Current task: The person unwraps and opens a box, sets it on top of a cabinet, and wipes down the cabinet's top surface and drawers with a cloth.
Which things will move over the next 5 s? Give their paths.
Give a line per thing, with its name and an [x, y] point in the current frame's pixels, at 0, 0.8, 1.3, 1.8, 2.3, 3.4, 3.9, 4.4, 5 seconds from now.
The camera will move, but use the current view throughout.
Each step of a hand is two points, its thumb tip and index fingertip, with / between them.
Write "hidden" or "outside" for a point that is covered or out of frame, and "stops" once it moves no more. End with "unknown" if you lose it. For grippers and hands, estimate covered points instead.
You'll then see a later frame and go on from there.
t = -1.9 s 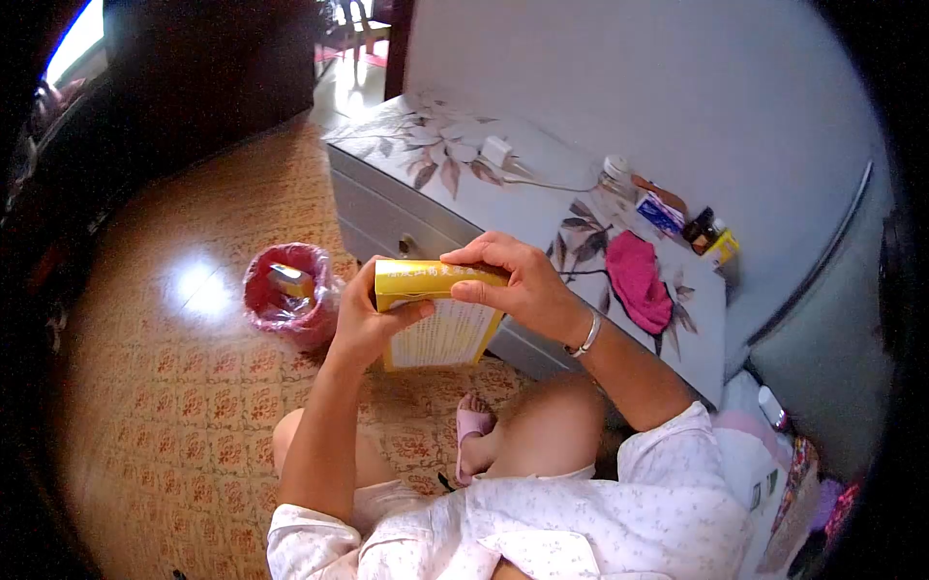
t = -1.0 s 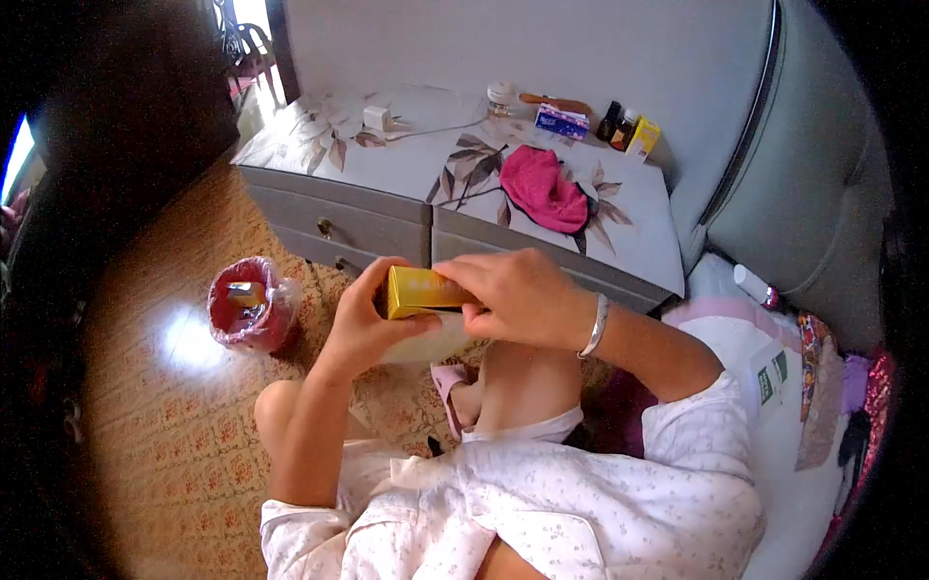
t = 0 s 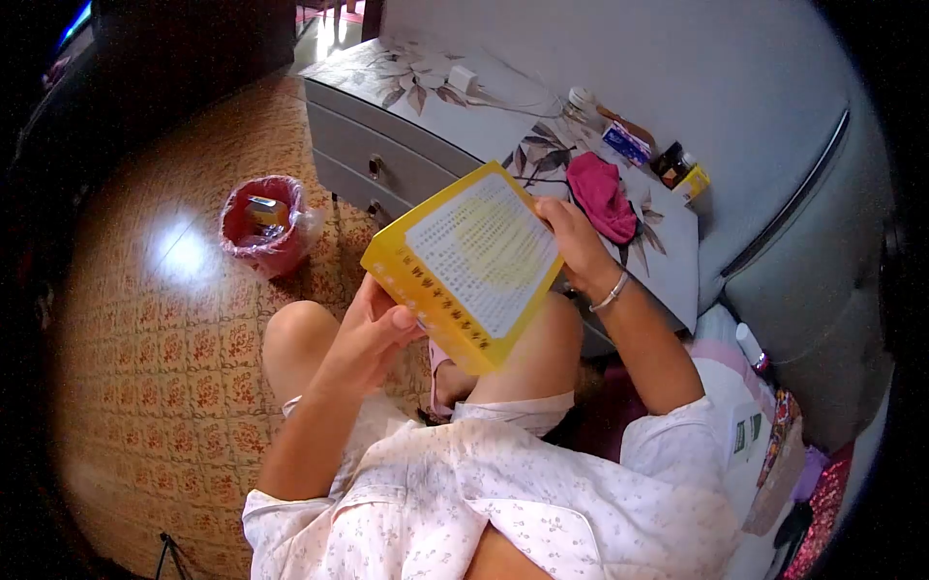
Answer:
yellow cardboard box: [467, 267] [456, 250] [440, 287] [445, 280] [434, 275] [436, 273] [507, 253] [560, 226] [483, 231]
left hand: [404, 312]/[417, 257] [390, 280]/[391, 266] [335, 274]/[392, 260] [339, 268]/[391, 250] [341, 268]/[393, 254] [348, 270]/[393, 259] [473, 285]/[458, 222] [548, 313]/[539, 233] [416, 268]/[397, 230]
right hand: [539, 198]/[518, 218] [541, 202]/[523, 212] [536, 255]/[504, 238] [505, 278]/[499, 229] [496, 281]/[495, 215] [488, 277]/[493, 206] [556, 229]/[535, 203] [552, 262]/[527, 233] [552, 237]/[569, 192]

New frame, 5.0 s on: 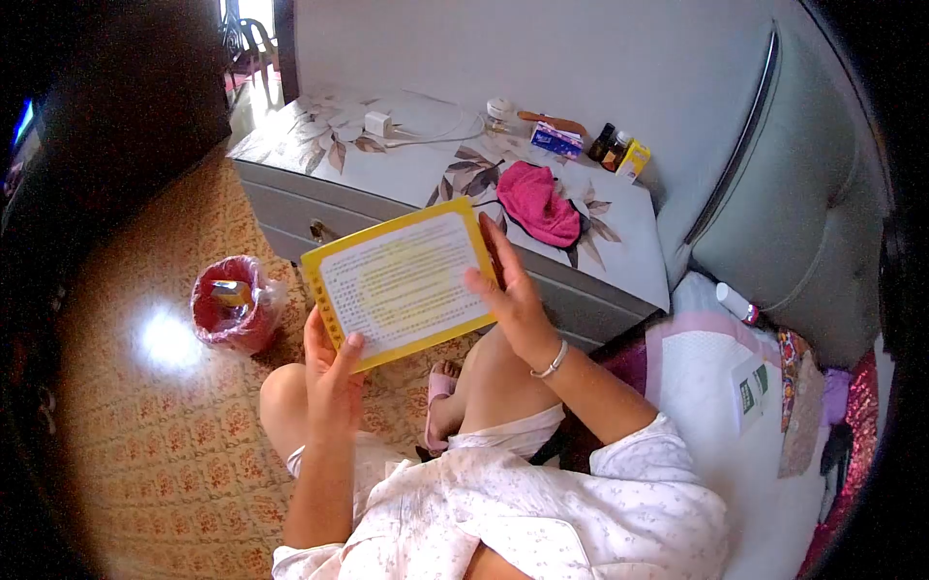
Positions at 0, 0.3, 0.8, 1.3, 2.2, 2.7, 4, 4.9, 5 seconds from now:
yellow cardboard box: [402, 284] [376, 296] [396, 309] [391, 335] [338, 309] [336, 315] [357, 244] [307, 273] [308, 272]
left hand: [346, 336]/[328, 300] [332, 329]/[303, 302] [399, 353]/[344, 286] [306, 330]/[345, 273] [337, 330]/[280, 286] [325, 304]/[296, 278] [325, 313]/[306, 261] [243, 295]/[251, 288] [241, 299]/[251, 293]
right hand: [469, 273]/[484, 219] [443, 320]/[462, 249] [420, 334]/[415, 250] [419, 224]/[369, 240] [350, 283]/[325, 308] [321, 301]/[302, 316] [426, 231]/[402, 239] [368, 280]/[353, 286] [363, 288]/[354, 280]

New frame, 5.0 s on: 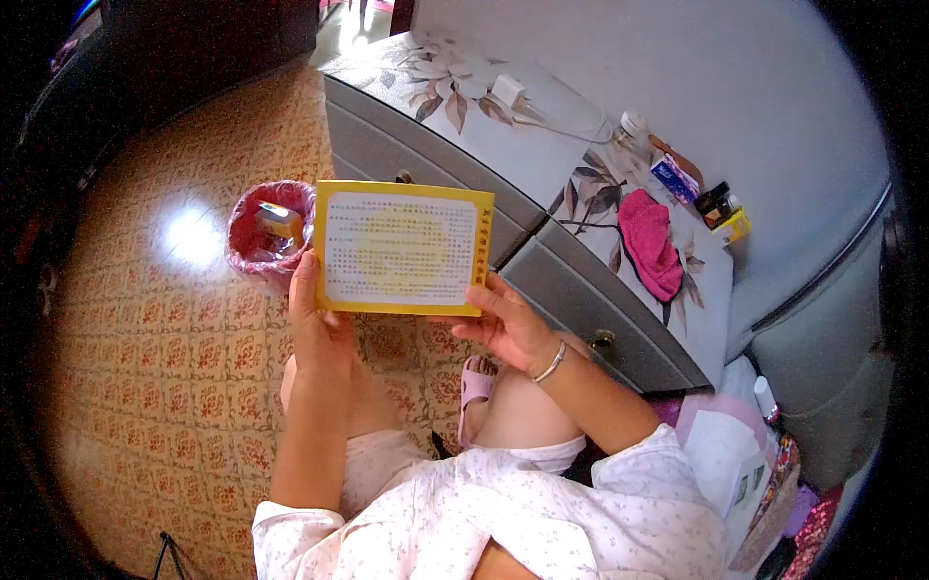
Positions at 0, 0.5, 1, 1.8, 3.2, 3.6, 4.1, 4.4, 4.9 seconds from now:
yellow cardboard box: [404, 248] [403, 285] [400, 282] [475, 255] [454, 311] [458, 312] [438, 304] [450, 308] [447, 309]
left hand: [307, 259]/[318, 247] [289, 267]/[343, 241] [310, 262]/[346, 238] [360, 258]/[364, 244] [450, 343]/[413, 282] [452, 337]/[416, 284] [437, 330]/[397, 280] [445, 329]/[408, 283] [444, 332]/[408, 286]
right hand: [472, 292]/[455, 272] [468, 333]/[482, 309] [474, 325]/[478, 295] [549, 249]/[539, 209] [488, 338]/[491, 322] [492, 334]/[494, 320] [474, 326]/[476, 310] [483, 332]/[490, 316] [478, 318]/[482, 306]

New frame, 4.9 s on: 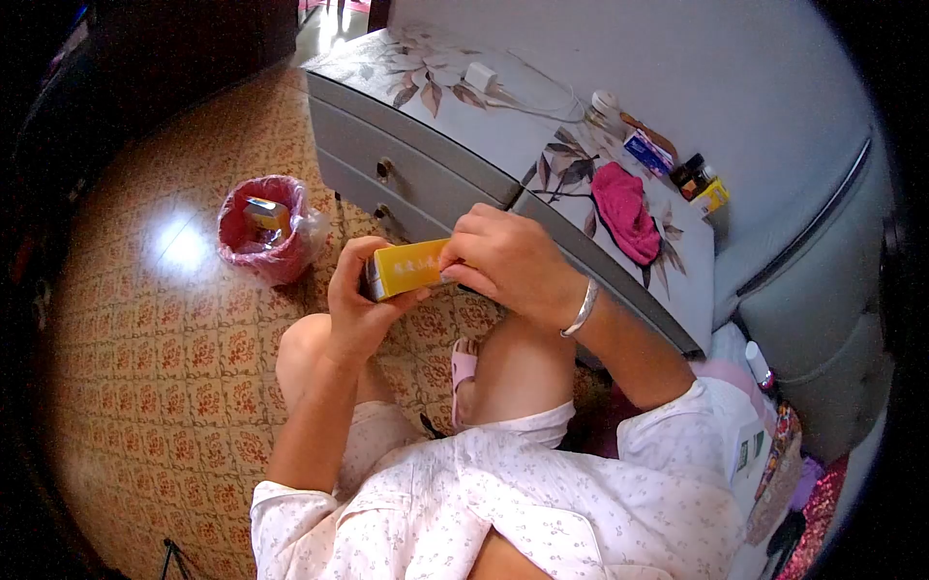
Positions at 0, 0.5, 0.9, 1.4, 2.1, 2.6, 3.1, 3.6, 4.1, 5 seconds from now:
yellow cardboard box: [427, 267] [430, 270] [423, 268] [423, 268] [431, 282] [421, 279] [424, 309] [419, 318] stops
left hand: [426, 292]/[390, 249] [433, 294]/[401, 254] [420, 279]/[385, 243] [426, 295]/[389, 249] [435, 300]/[403, 256] [393, 276]/[364, 229] [402, 302]/[402, 283] [389, 317]/[385, 305] [397, 317]/[384, 309] [397, 326]/[393, 307]
right hand: [456, 272]/[458, 260] [461, 273]/[464, 263] [469, 260]/[466, 244] [452, 272]/[456, 262] [457, 284]/[466, 271] [470, 304]/[492, 201] [440, 331]/[446, 263] [433, 341]/[434, 271] stops

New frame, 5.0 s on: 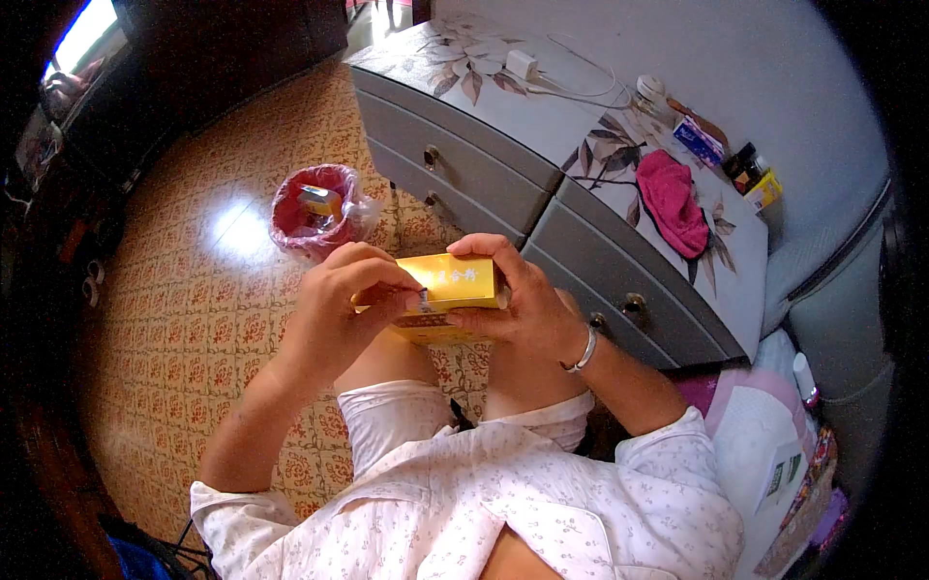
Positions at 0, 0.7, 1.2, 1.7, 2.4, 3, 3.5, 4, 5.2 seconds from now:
yellow cardboard box: [438, 294] [438, 297] [438, 285] [438, 222] [431, 190] [434, 198] stops
left hand: [413, 302]/[410, 283] [413, 309]/[403, 305] [408, 270]/[408, 253] [395, 146]/[398, 135] [379, 138]/[389, 129] [310, 179]/[311, 176] [321, 241]/[316, 233] [322, 236]/[317, 233] [311, 245]/[304, 244]
right hand: [452, 324]/[457, 252] [449, 326]/[458, 255] [444, 292]/[454, 222] [441, 124]/[436, 121] [460, 113]/[457, 113] [454, 133]/[460, 122] [446, 140]/[453, 130] [452, 145]/[458, 136] [447, 151]/[453, 138]

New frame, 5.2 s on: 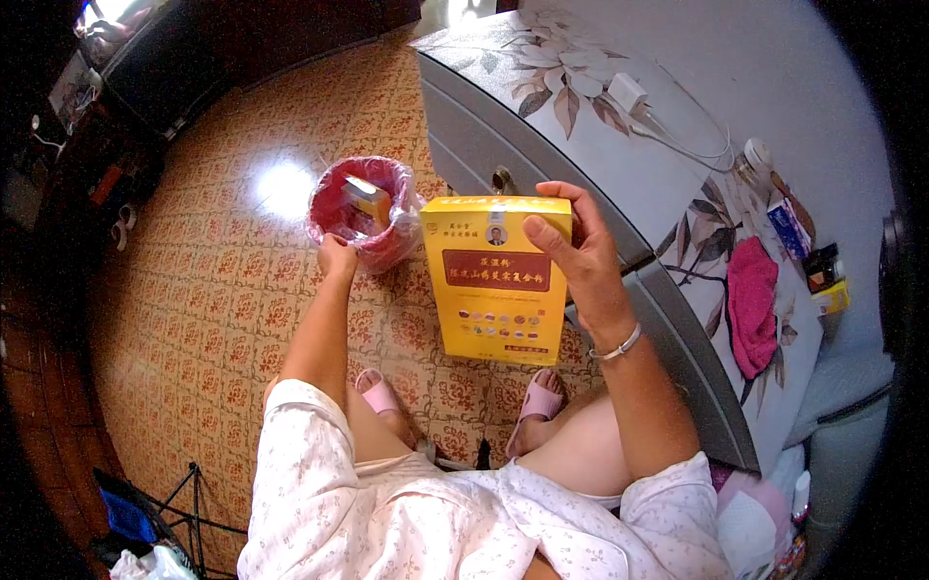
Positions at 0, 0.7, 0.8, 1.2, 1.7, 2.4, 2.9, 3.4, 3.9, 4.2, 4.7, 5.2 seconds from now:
yellow cardboard box: [496, 280] [487, 286] [486, 288] [487, 288] [490, 283] [514, 263] [516, 262] [524, 263] [519, 269] [518, 271] [521, 278] [530, 284]
left hand: [349, 247]/[342, 245] [346, 248]/[339, 245] [349, 249]/[341, 246] [355, 251]/[341, 245] [346, 231]/[340, 228] [483, 258]/[492, 208] [487, 251]/[508, 227] [499, 258]/[497, 239] [494, 252]/[490, 237] [487, 259]/[487, 246] [492, 263]/[479, 250] [493, 269]/[482, 196]
right hand: [531, 224]/[541, 196] [520, 232]/[531, 202] [518, 234]/[529, 202] [518, 235]/[531, 203] [522, 232]/[531, 203] [533, 274]/[561, 203] [532, 272]/[560, 200] [531, 272]/[561, 203] [526, 280]/[551, 209] [524, 284]/[550, 211] [521, 292]/[544, 215] [565, 269]/[575, 193]

